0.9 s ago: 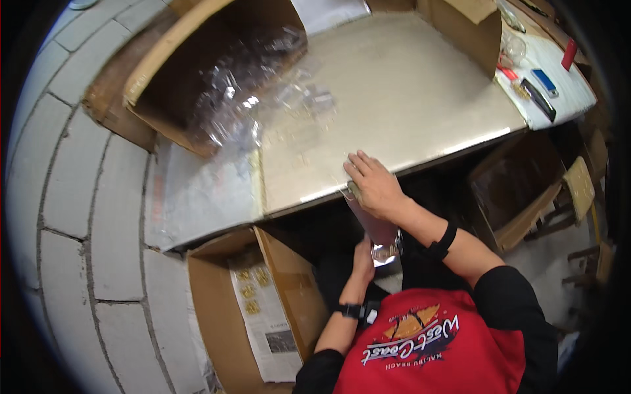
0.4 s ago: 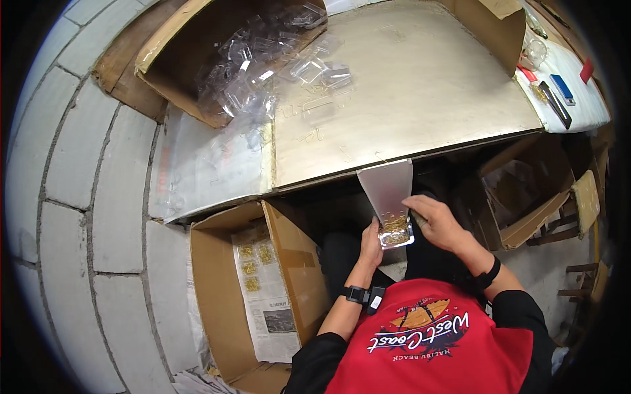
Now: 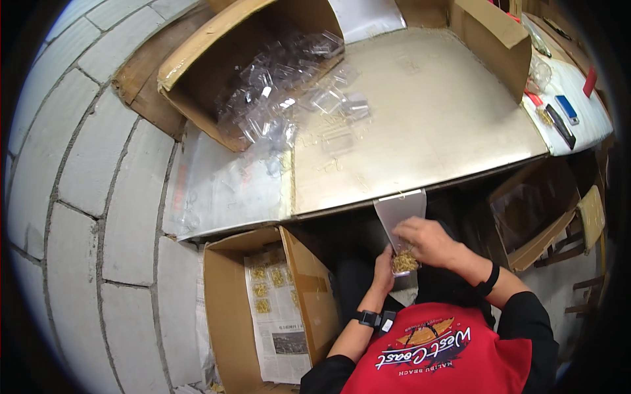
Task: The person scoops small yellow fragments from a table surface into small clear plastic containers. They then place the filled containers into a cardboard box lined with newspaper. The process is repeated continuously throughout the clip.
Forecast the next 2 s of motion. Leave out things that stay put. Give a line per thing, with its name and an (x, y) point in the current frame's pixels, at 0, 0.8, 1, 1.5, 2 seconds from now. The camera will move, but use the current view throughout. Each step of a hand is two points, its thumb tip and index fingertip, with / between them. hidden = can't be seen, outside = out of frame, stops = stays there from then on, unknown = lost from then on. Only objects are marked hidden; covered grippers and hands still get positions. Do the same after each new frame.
bunch of small yellow fragments: (330, 161) (328, 129) (329, 147) (348, 172) (385, 193)
left hand: (388, 246)/(401, 244) (394, 249)/(403, 251) (396, 252)/(402, 252) (400, 252)/(403, 251) (394, 248)/(403, 246)
right hand: (406, 241)/(397, 233) (341, 140)/(332, 126) (351, 150)/(344, 145) (368, 188)/(350, 178) (382, 207)/(373, 188)

